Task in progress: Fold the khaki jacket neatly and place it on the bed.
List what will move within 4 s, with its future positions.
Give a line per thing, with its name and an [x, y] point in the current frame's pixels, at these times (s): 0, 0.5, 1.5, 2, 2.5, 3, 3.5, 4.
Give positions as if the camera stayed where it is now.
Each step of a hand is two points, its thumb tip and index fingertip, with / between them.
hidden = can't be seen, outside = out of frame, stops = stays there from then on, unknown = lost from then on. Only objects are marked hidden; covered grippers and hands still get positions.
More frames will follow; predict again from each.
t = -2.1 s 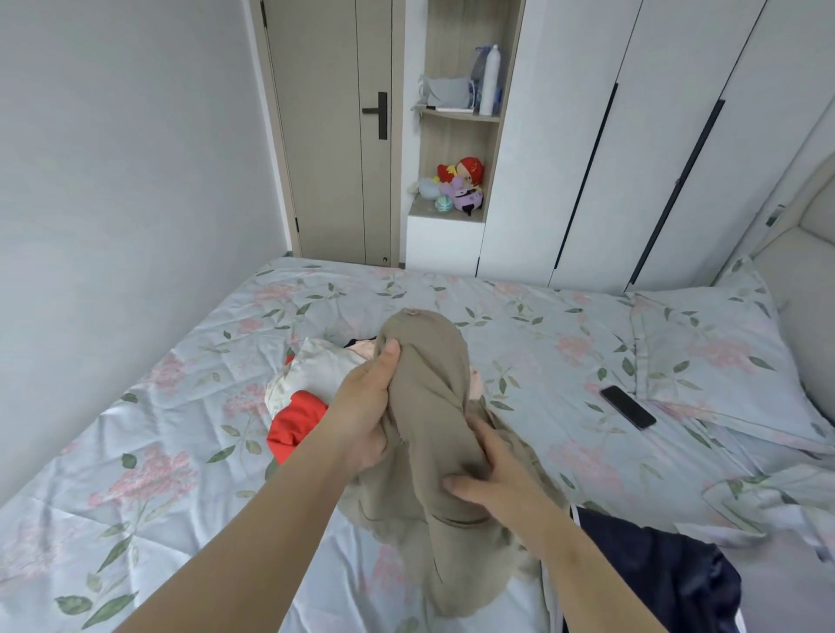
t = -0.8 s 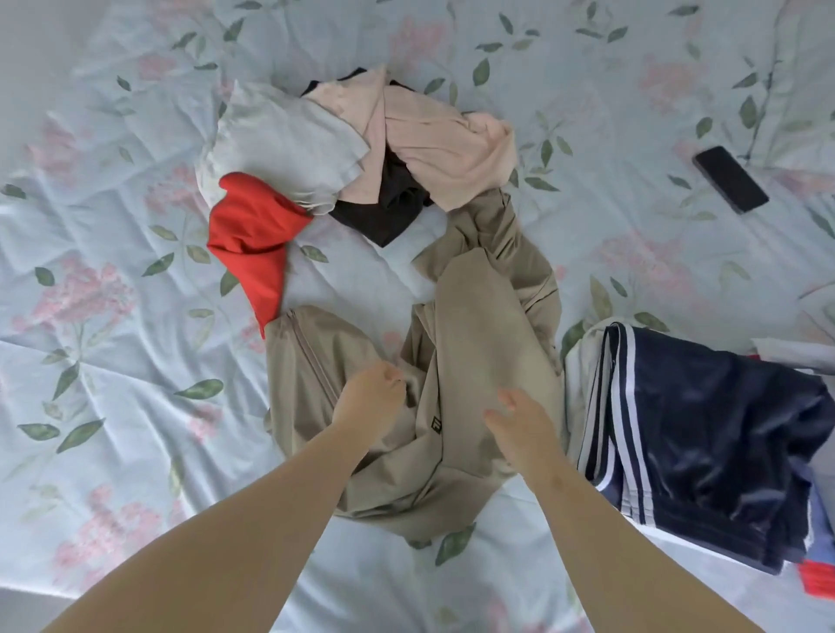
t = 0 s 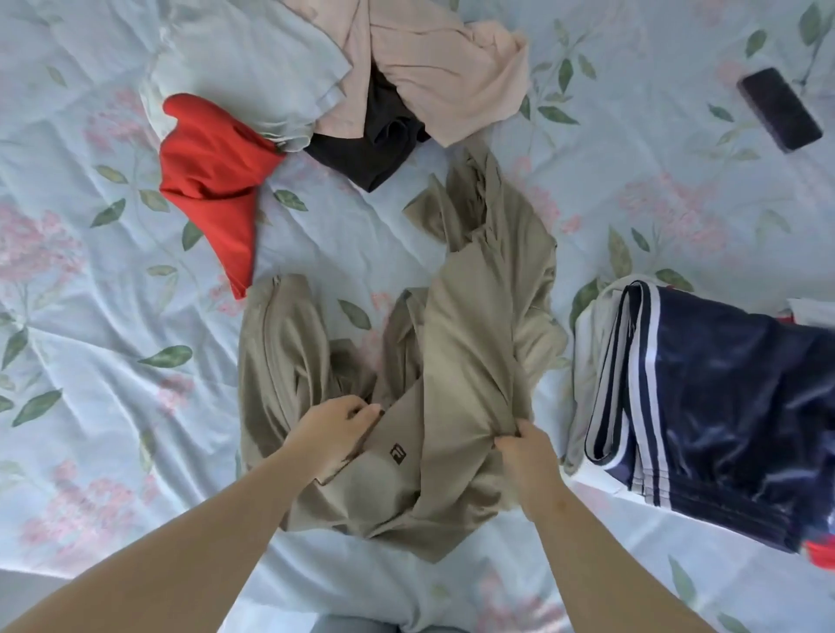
khaki zip-up jacket: [417, 398] [447, 420] [439, 342] [407, 479] [414, 461] [445, 397] [441, 385] [441, 344]
left hand: [376, 400]/[373, 414] [458, 316]/[426, 295] unknown
right hand: [502, 444]/[493, 437] [484, 390]/[529, 351] unknown

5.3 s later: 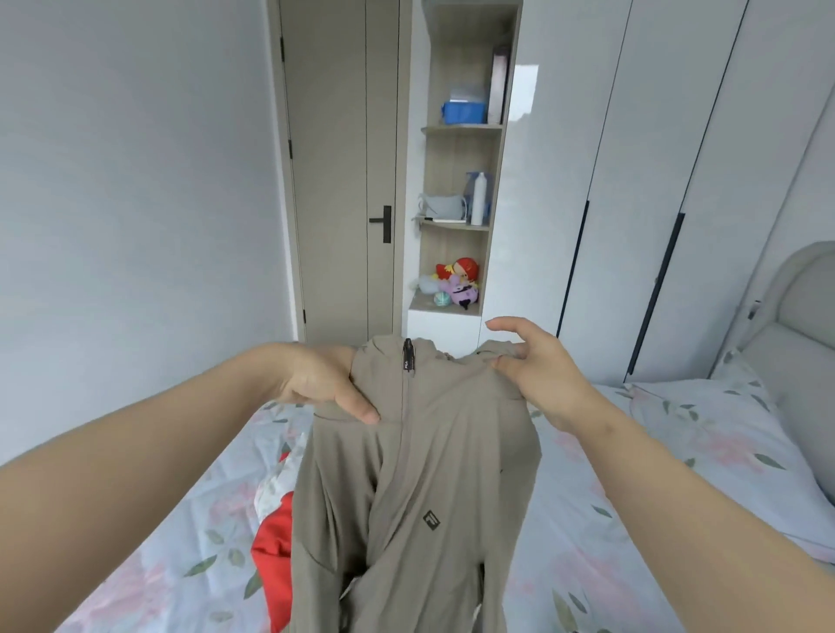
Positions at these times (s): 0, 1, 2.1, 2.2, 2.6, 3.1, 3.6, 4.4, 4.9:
khaki zip-up jacket: [411, 509] [407, 489] [396, 532] [391, 533] [410, 530] [355, 563] outside outside outside
left hand: [374, 431]/[401, 403] [333, 393]/[365, 380] [316, 359]/[289, 372] [324, 353]/[319, 371] [332, 370]/[336, 385] [265, 414]/[260, 403] [54, 380]/[60, 399] outside [168, 505]/[205, 479]
right hand: [493, 358]/[480, 325] [505, 364]/[494, 328] [465, 446]/[477, 449] [470, 432]/[479, 438] [481, 407]/[456, 437] [436, 395]/[416, 395] [281, 430]/[285, 423] [109, 423]/[64, 437] [331, 584]/[343, 509]

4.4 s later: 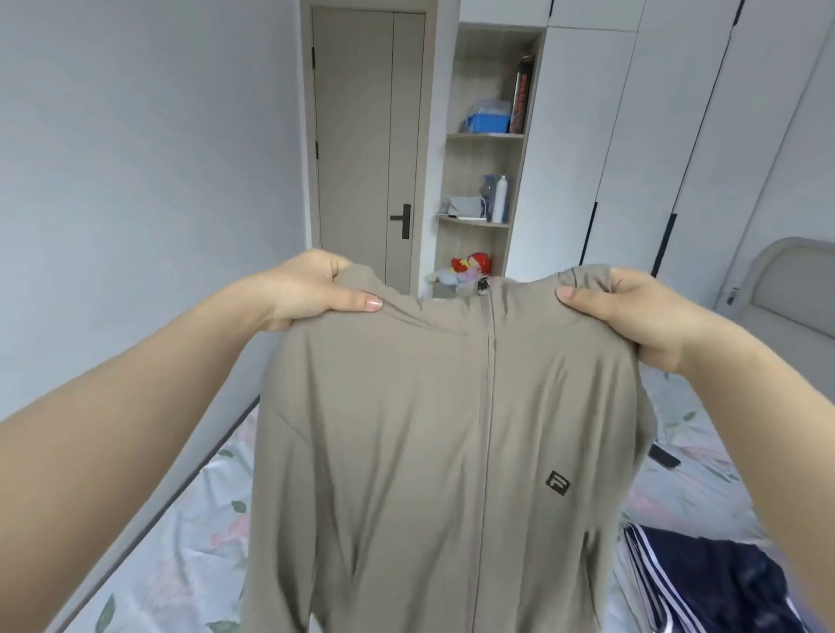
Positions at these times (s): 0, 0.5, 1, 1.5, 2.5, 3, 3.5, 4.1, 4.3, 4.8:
khaki zip-up jacket: [450, 470] [492, 483] [481, 472] [446, 474] [434, 499] [443, 497] [439, 499] [437, 504] [444, 495] [476, 476]
left hand: [379, 310]/[385, 304] [419, 395]/[441, 378] [421, 421]/[438, 391] [418, 420]/[423, 395] [469, 503]/[452, 492] [466, 509]/[452, 499] [463, 510]/[452, 502] [463, 509]/[452, 502] [459, 508]/[452, 497] [538, 509]/[537, 511]
right hand: [552, 293]/[542, 297] [561, 417]/[542, 389] [513, 432]/[508, 403] [485, 418]/[485, 394] [536, 505]/[548, 504] [494, 533]/[490, 526] [561, 517]/[557, 515] [575, 529]/[596, 533] [594, 506]/[593, 503] [680, 508]/[683, 500]

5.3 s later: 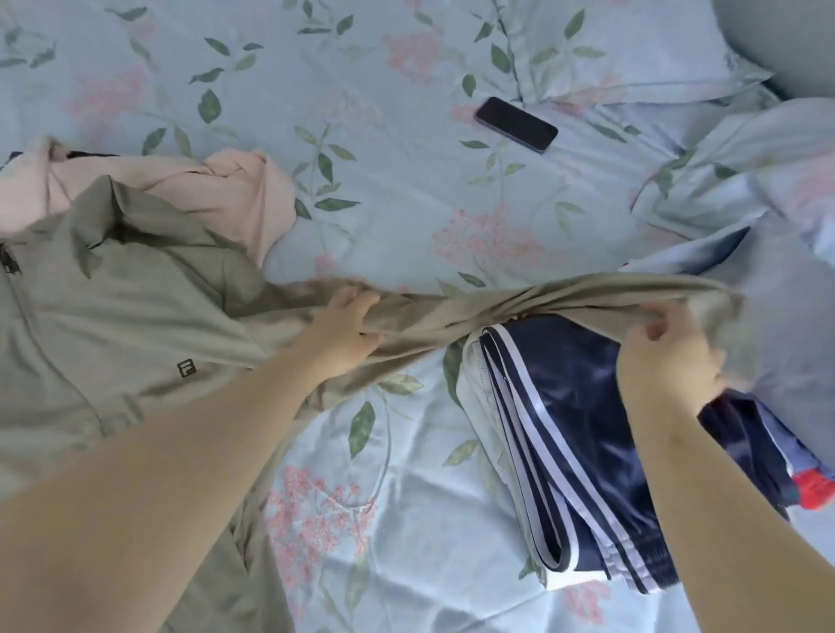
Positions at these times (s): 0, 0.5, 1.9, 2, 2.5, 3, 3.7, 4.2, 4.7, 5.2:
khaki zip-up jacket: [130, 378] [164, 371] [81, 472] [59, 486] [32, 529] outside outside outside outside [2, 581]
left hand: [380, 330]/[374, 289] [420, 314]/[414, 326] [317, 414]/[326, 386] [258, 438]/[271, 417] outside outside outside outside outside outside
right hand: [652, 333]/[652, 297] [599, 308]/[591, 308] [512, 385]/[526, 367] [416, 406]/[425, 386] [54, 547]/[66, 521] outside outside outside outside outside

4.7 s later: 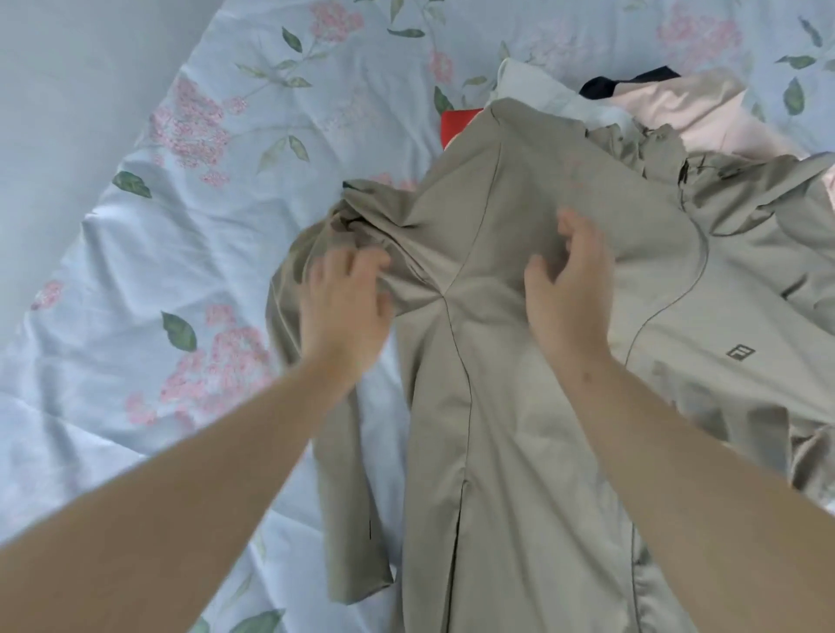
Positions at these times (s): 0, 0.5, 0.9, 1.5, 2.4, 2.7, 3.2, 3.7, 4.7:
khaki zip-up jacket: [594, 392] [605, 461] [629, 516] [619, 524] [658, 579] [647, 559] [593, 541] [607, 523] [581, 504]
left hand: [376, 292]/[376, 257] [439, 604]/[431, 554] outside outside outside outside outside outside outside
right hand: [538, 260]/[555, 213] outside/[558, 584] outside outside outside outside outside outside outside

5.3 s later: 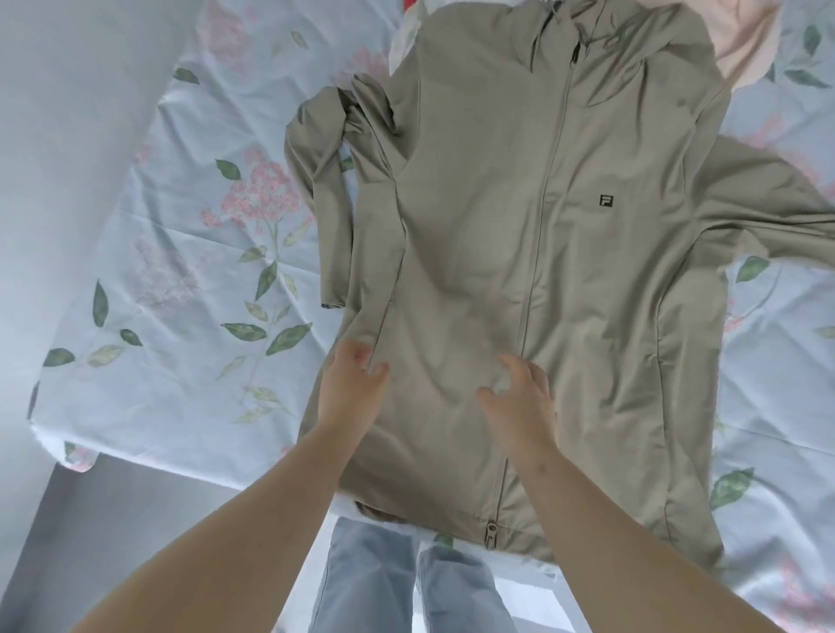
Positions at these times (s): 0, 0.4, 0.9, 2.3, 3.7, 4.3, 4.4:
khaki zip-up jacket: [535, 268] [535, 268] [493, 212] [511, 214] [458, 198] [412, 153] [444, 165]
left hand: [378, 359]/[370, 346] [329, 258]/[300, 262] [194, 184]/[202, 185] [156, 160]/[169, 170] [122, 228]/[123, 217] [95, 120]/[62, 100] [140, 83]/[114, 54]
right hand: [484, 385]/[499, 350] [410, 272]/[432, 245] [404, 283]/[426, 264] [375, 269]/[409, 234] [313, 231]/[317, 191] [285, 171]/[293, 144] [313, 157]/[328, 134]

